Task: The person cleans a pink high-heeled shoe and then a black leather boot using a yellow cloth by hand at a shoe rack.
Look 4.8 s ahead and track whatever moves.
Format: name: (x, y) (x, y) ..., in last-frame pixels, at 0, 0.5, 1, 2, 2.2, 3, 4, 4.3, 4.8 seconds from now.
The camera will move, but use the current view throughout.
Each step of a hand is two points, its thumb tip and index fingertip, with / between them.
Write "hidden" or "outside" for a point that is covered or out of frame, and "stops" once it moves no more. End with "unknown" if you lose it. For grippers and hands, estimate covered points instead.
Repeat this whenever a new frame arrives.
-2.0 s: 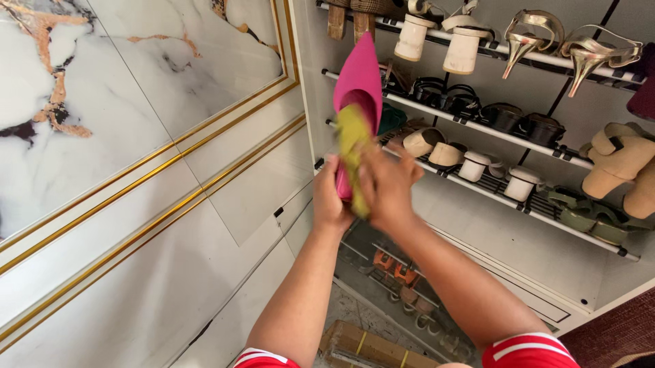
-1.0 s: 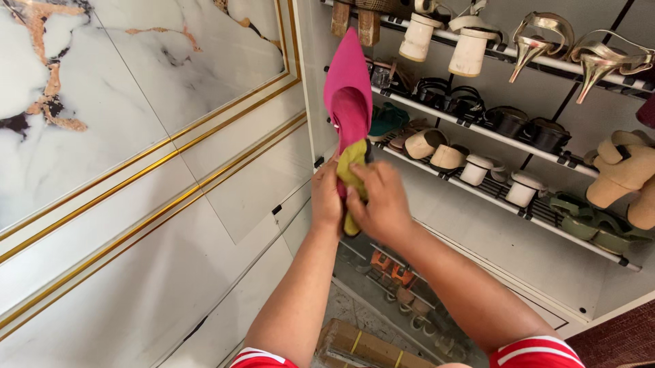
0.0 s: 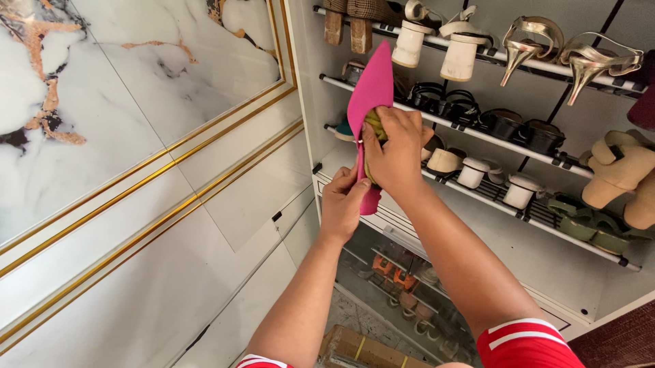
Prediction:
pink high-heeled shoe: (366, 114) (365, 114) (368, 114) (359, 116) (370, 106) (457, 25) outside outside outside
yellow cloth: (375, 127) (376, 148) (377, 166) (368, 132) (381, 118) (437, 126) outside (468, 8) (468, 4)
left hand: (365, 183)/(370, 169) (368, 179)/(361, 156) (371, 181)/(364, 158) (365, 181)/(360, 160) (369, 179)/(368, 160) (391, 90)/(417, 74) outside outside outside
right hand: (366, 131)/(376, 112) (372, 119)/(378, 118) (379, 122)/(384, 122) (363, 146)/(367, 126) (368, 140)/(369, 118) (412, 131)/(454, 61) outside outside outside

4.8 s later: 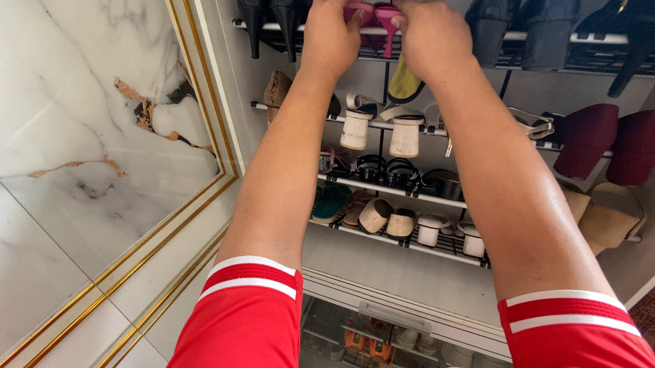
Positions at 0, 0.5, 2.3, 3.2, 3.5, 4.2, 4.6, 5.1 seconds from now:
pink high-heeled shoe: (388, 17) (382, 17) (447, 29) (447, 29) (447, 29) hidden hidden hidden
pink high-heeled shoe: (358, 13) (350, 17) (430, 26) (430, 26) (430, 26) hidden hidden hidden
yellow cloth: (404, 82) (408, 79) (510, 77) (525, 79) (530, 80) (388, 180) (294, 270) (355, 198)
black leather boot: (490, 29) (490, 29) (489, 56) (431, 52) (391, 118) (315, 232) (294, 232) (301, 248)
left hand: (359, 15)/outside (357, 15)/(350, 1) (517, 3)/(479, 6) (405, 48)/(377, 40) (330, 138)/(323, 120) (281, 237)/(294, 222) (268, 265)/(273, 255) (269, 266)/(282, 250)
right hand: (394, 19)/(395, 6) (401, 21)/(405, 12) (530, 21)/(545, 17) unknown

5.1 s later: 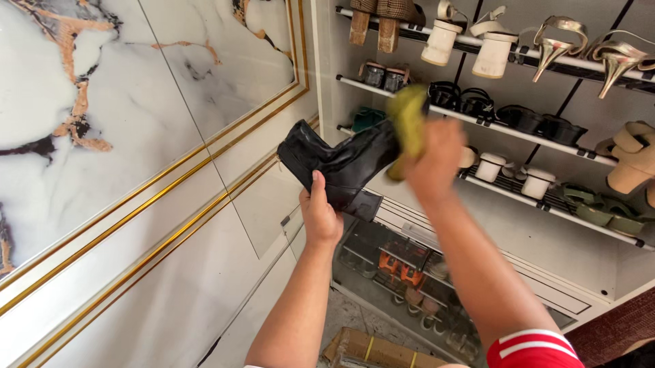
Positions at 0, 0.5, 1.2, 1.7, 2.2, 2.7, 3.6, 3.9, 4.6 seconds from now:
yellow cloth: (407, 123) (417, 124) (364, 185) (377, 170) (382, 146) (349, 178) (448, 144) (450, 145) (441, 141)
black leather boot: (345, 164) (348, 158) (347, 142) (350, 150) (348, 157) (353, 146) (374, 168) (378, 171) (374, 162)
left hand: (314, 173)/(327, 163) (314, 169)/(331, 162) (311, 161)/(329, 153) (307, 160)/(329, 151) (319, 163)/(336, 158) (323, 167)/(340, 164) (333, 161)/(313, 150) (321, 163)/(316, 174) (333, 191)/(349, 184)
right hand: (406, 145)/(411, 132) (406, 138)/(411, 121) (355, 194)/(364, 187) (371, 172)/(368, 176) (379, 165)/(389, 150) (360, 178)/(361, 163) (414, 152)/(420, 135) (419, 153)/(423, 134) (414, 144)/(434, 133)

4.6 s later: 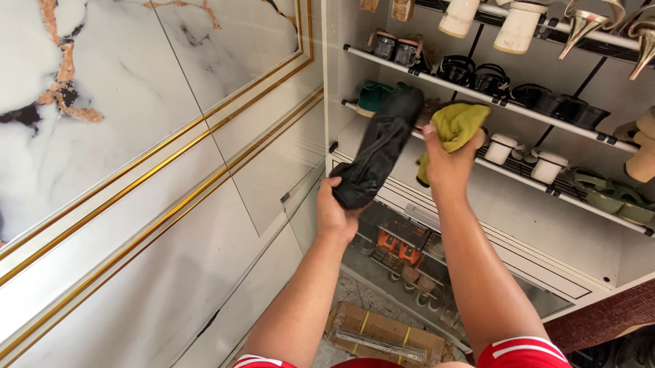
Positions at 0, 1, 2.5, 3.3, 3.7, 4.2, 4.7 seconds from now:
yellow cloth: (454, 128) (342, 174) (440, 130) (403, 126) (402, 141) (425, 102) (437, 90)
black leather boot: (379, 148) (385, 150) (361, 156) (367, 176) (370, 174) (370, 163) (369, 149)
left hand: (334, 178)/(351, 171) (327, 181)/(336, 167) (339, 158)/(327, 152) (330, 156)/(334, 154) (333, 156)/(341, 157) (325, 154)/(331, 149) (342, 161)/(335, 152)
right hand: (425, 131)/(446, 119) (361, 175)/(364, 165) (401, 147)/(418, 135) (399, 132)/(396, 130) (401, 136)/(400, 136) (401, 120)/(402, 123) (412, 106)/(419, 102)

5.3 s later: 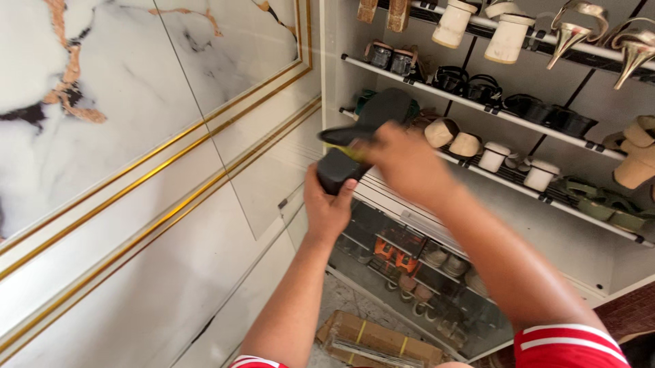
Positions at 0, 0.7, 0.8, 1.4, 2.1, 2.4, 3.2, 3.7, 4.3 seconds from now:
yellow cloth: (348, 143) (370, 116) (353, 141) (320, 170) (340, 152) (341, 157) (358, 146) (372, 172) (370, 135)
black leather boot: (360, 148) (357, 153) (353, 160) (386, 136) (353, 172) (351, 175) (358, 161) (372, 152) (390, 126)
left hand: (354, 177)/(334, 164) (351, 187)/(331, 166) (348, 185)/(329, 166) (361, 184)/(348, 170) (364, 182)/(347, 169) (363, 184)/(347, 167) (355, 167)/(341, 160) (371, 171)/(346, 150) (339, 137)/(337, 135)
right hand: (379, 152)/(366, 142) (380, 139)/(383, 131) (373, 143)/(378, 135) (344, 167)/(341, 157) (356, 161)/(351, 150) (355, 167)/(353, 158) (368, 164)/(364, 156) (379, 146)/(372, 143) (366, 169)/(366, 149)

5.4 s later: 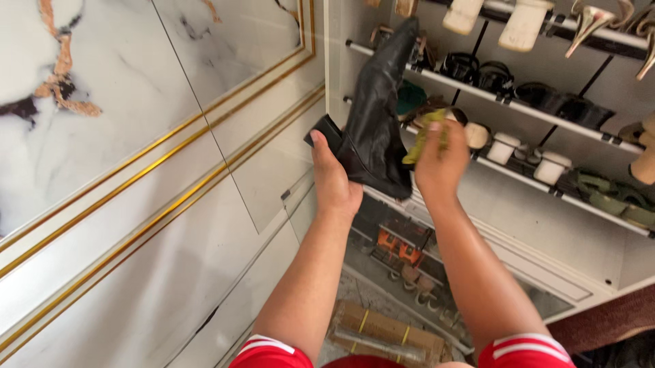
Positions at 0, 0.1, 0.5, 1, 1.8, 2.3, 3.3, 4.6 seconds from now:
yellow cloth: (426, 135) (411, 124) (415, 158) (411, 156) (411, 158) (395, 172) (395, 167) (392, 148)
black leather boot: (372, 125) (373, 117) (366, 125) (367, 118) (417, 177) (393, 153) (379, 184) (378, 172)
left hand: (312, 134)/(340, 120) (317, 135)/(340, 124) (311, 132)/(342, 119) (314, 124)/(335, 116) (366, 153)/(370, 169) (386, 144)/(380, 141) (373, 156)/(372, 162) (373, 160)/(376, 152)
right hand: (428, 128)/(429, 124) (404, 135)/(407, 133) (413, 147)/(413, 142) (401, 174)/(407, 150) (419, 137)/(431, 122) (394, 145)/(388, 142) (384, 148)/(381, 145) (371, 142)/(375, 129)

